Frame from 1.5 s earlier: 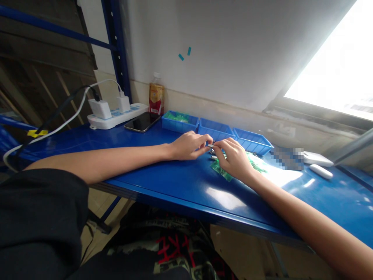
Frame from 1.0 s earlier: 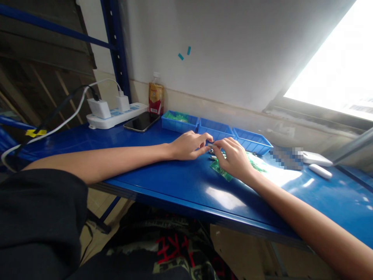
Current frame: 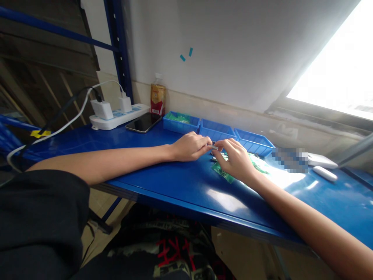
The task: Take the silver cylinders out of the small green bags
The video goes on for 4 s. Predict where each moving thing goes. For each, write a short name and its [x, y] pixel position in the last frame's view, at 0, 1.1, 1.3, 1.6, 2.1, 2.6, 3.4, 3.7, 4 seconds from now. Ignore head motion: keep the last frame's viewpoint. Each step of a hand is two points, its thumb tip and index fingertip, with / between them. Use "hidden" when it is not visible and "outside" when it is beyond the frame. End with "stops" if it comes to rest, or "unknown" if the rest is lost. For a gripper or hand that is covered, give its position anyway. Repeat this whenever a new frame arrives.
right hand: [214, 151]/[214, 149] [215, 151]/[215, 149] [215, 150]/[215, 151] [214, 152]/[214, 149] [215, 151]/[215, 151] [216, 150]/[215, 151] [214, 152]/[213, 149] [219, 146]/[220, 154] [220, 144]/[227, 156]

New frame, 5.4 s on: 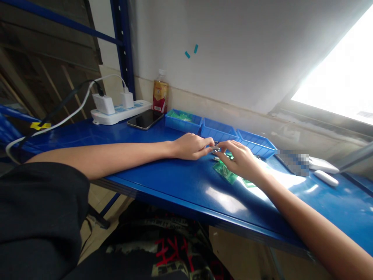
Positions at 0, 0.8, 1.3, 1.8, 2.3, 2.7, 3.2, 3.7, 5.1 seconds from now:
left hand: [211, 151]/[213, 147] [211, 154]/[212, 151] [211, 155]/[213, 147] [212, 150]/[212, 147] [211, 157]/[218, 154] [211, 155]/[217, 150] [209, 151]/[212, 145] [210, 154]/[212, 151] [213, 151]/[209, 154]
right hand: [217, 153]/[216, 149] [214, 157]/[213, 151] [216, 152]/[216, 154] [216, 154]/[216, 150] [238, 133]/[238, 131] [232, 134]/[234, 131] [213, 150]/[212, 151] [215, 150]/[213, 152] [216, 148]/[212, 149]

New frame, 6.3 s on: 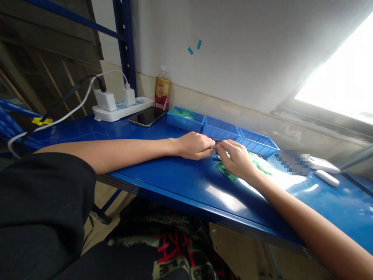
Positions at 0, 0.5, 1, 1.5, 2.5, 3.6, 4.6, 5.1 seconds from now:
left hand: [213, 152]/[207, 151] [212, 157]/[208, 155] [213, 158]/[208, 157] [214, 154]/[209, 155] [215, 151]/[207, 157] [212, 150]/[214, 146] stops
right hand: [217, 147]/[219, 155] [217, 153]/[222, 161] [217, 154]/[222, 163] [219, 150]/[216, 152] [217, 154]/[214, 153] [220, 151]/[218, 150] [221, 152]/[216, 149] [219, 148]/[219, 151]

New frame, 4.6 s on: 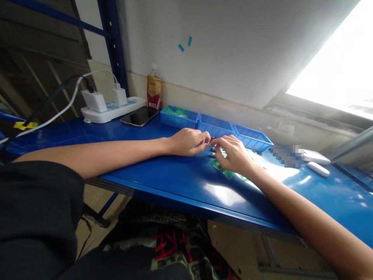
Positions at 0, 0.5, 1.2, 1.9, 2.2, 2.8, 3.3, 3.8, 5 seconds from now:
right hand: [215, 149]/[210, 146] [213, 145]/[213, 148] [213, 143]/[213, 149] [206, 150]/[206, 149] [207, 150]/[208, 147] [211, 145]/[210, 148] [209, 149]/[209, 145] [211, 145]/[209, 149] [210, 145]/[209, 148]

